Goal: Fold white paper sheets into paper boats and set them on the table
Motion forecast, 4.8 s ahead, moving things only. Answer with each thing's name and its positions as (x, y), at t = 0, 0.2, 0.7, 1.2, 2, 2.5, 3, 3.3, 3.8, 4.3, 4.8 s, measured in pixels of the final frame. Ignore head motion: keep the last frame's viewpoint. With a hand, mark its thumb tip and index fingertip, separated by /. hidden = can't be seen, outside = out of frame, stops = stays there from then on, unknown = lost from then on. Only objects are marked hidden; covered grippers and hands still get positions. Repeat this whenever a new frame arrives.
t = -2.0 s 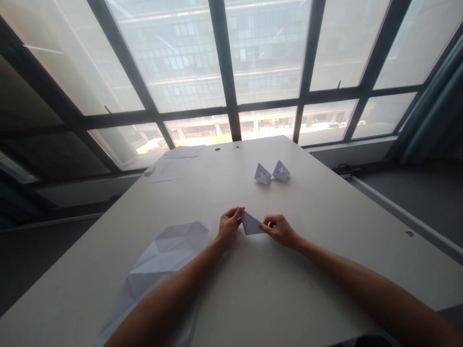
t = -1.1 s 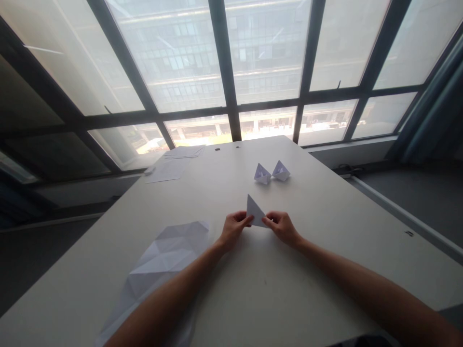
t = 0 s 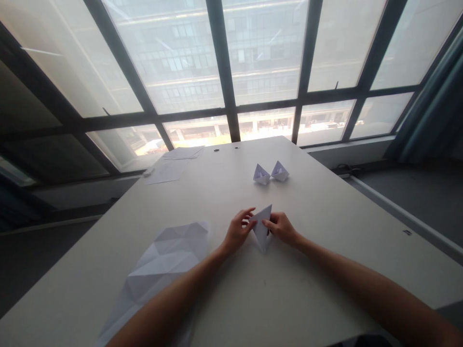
white folded paper boat: (262, 225) (262, 222) (260, 218) (261, 218) (260, 220) (259, 222) (259, 221) (258, 220) (256, 214) (257, 216) (259, 225)
left hand: (257, 220)/(257, 210) (259, 225)/(261, 221) (265, 231)/(260, 226) (264, 231)/(258, 228) (259, 223)/(253, 221) (254, 220)/(256, 212) (250, 220)/(256, 212) (258, 223)/(255, 211) (260, 224)/(258, 218) (262, 226)/(258, 220) (264, 232)/(261, 231)
right hand: (262, 220)/(264, 228) (263, 218)/(264, 225) (260, 221)/(262, 227) (261, 220)/(255, 209) (260, 218)/(255, 212) (263, 219)/(255, 216) (270, 219)/(260, 211) (263, 220)/(259, 209) (260, 222)/(260, 216) (259, 224)/(262, 225) (261, 220)/(266, 227)

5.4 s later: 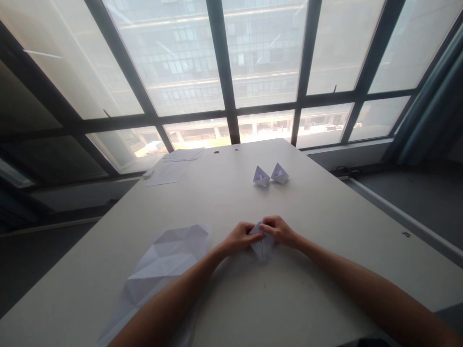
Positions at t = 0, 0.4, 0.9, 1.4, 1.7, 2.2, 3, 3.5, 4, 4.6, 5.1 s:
white folded paper boat: (262, 243) (262, 245) (263, 244) (262, 244) (262, 243) (262, 242) (260, 226) (261, 215) (261, 213) (252, 215) (246, 213)
left hand: (265, 235)/(258, 241) (263, 231)/(258, 237) (263, 226)/(260, 235) (262, 226)/(259, 235) (261, 225)/(258, 234) (259, 225)/(256, 234) (249, 214)/(251, 220) (240, 210)/(239, 214) (242, 211)/(239, 211) (255, 227)/(249, 206) (243, 214)/(243, 210)
right hand: (259, 227)/(268, 233) (260, 227)/(269, 234) (260, 226)/(269, 233) (261, 225)/(268, 234) (261, 225)/(268, 233) (262, 224)/(269, 233) (271, 210)/(272, 221) (282, 201)/(279, 210) (284, 200)/(281, 207) (272, 207)/(271, 214) (272, 209)/(269, 213)

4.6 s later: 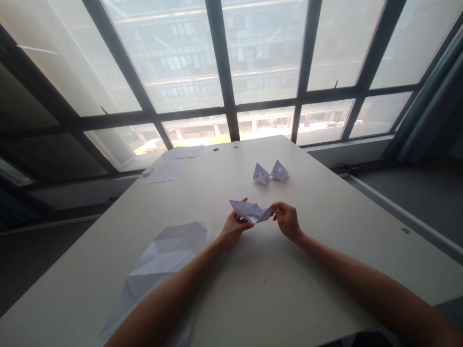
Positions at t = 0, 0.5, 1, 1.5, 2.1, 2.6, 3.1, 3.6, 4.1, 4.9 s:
white folded paper boat: (252, 212) (245, 210) (253, 215) (252, 212) (251, 216) (253, 212) (255, 208) (247, 211) (249, 215) (248, 223)
left hand: (255, 224)/(249, 203) (243, 211)/(243, 207) (250, 216)/(250, 212) (250, 214)/(249, 211) (250, 217)/(249, 212) (235, 206)/(237, 206) (247, 213)/(252, 213) (248, 213)/(246, 207) (252, 217)/(253, 215) (249, 213)/(249, 214)
right hand: (272, 204)/(270, 211) (271, 206)/(269, 210) (258, 222)/(259, 224) (260, 216)/(264, 225) (259, 221)/(260, 227) (262, 217)/(265, 225) (264, 214)/(264, 221) (264, 213)/(265, 219) (260, 221)/(262, 225) (257, 237)/(265, 240)

